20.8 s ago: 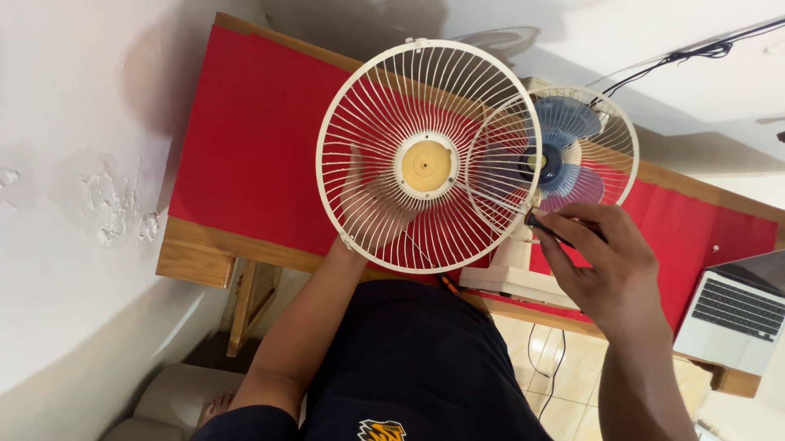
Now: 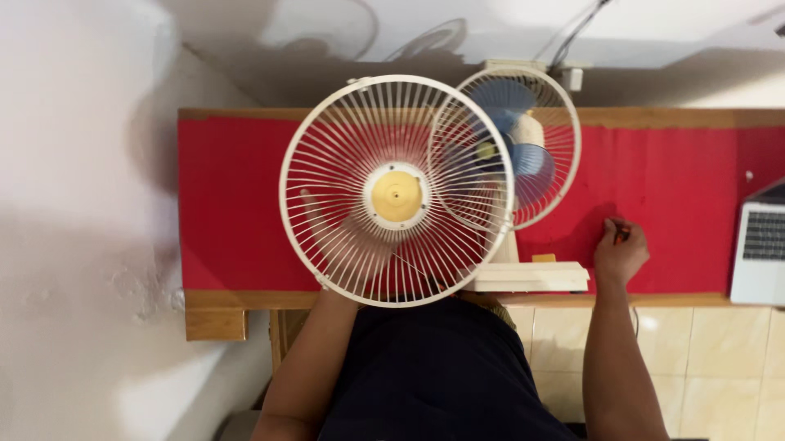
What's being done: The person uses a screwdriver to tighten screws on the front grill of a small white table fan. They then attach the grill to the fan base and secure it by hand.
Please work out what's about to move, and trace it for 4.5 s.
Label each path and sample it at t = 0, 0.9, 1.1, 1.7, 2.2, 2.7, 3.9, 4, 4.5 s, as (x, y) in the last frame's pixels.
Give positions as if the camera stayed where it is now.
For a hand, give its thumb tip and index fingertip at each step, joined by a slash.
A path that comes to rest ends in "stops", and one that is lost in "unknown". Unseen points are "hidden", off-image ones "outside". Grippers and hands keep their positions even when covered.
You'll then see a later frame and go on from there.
white round front fan grill with yellow hub: hidden hidden (406, 185) (414, 187) (386, 198) (373, 191) (388, 186) (392, 184) (411, 191)
black and orange screwdriver: hidden (394, 226) (395, 224) (388, 221) (402, 207) (429, 214) (385, 236) (379, 241) (379, 251)
right hand: (610, 220)/(616, 222) (377, 227)/(364, 203) (375, 224)/(370, 205) (372, 223)/(365, 203) (383, 217)/(391, 199) (437, 222)/(472, 200) (392, 250)/(397, 242) (387, 262)/(385, 249) (390, 280)/(385, 247)

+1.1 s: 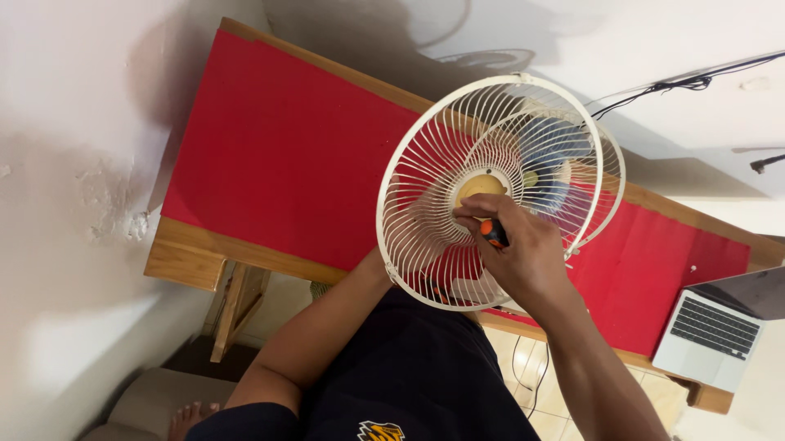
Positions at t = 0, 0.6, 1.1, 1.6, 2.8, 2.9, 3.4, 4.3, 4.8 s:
black and orange screwdriver: (491, 229) (485, 223) (492, 215) (563, 232) (507, 239) (500, 242) (495, 251) (505, 245) (501, 240)
left hand: (441, 198)/(465, 185) (441, 205)/(462, 196) (420, 180)/(474, 173) (415, 163)/(478, 155) (394, 158)/(470, 156) (392, 163)/(464, 162) (428, 185)/(467, 179) (422, 181)/(465, 177) (421, 180)/(463, 174)
right hand: (465, 222)/(473, 203) (463, 221)/(470, 200) (470, 217)/(482, 203) (560, 240)/(630, 233) (501, 254)/(529, 249) (495, 264)/(511, 251) (498, 281)/(505, 250) (512, 277)/(524, 241) (539, 286)/(504, 250)

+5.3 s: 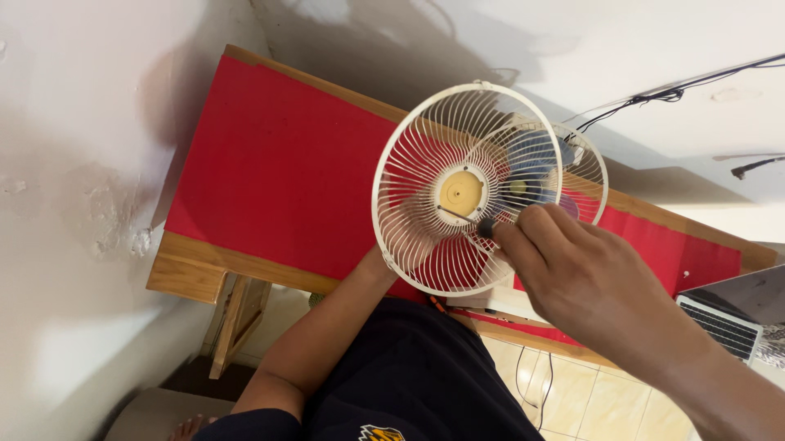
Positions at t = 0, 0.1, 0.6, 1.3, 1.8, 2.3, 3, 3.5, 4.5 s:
right hand: (506, 263)/(500, 227) (502, 270)/(496, 233) (503, 268)/(504, 236) (508, 265)/(514, 219) (510, 263)/(515, 223) (519, 259)/(515, 227) (511, 254)/(521, 221) (512, 263)/(524, 227) (490, 248)/(515, 226)

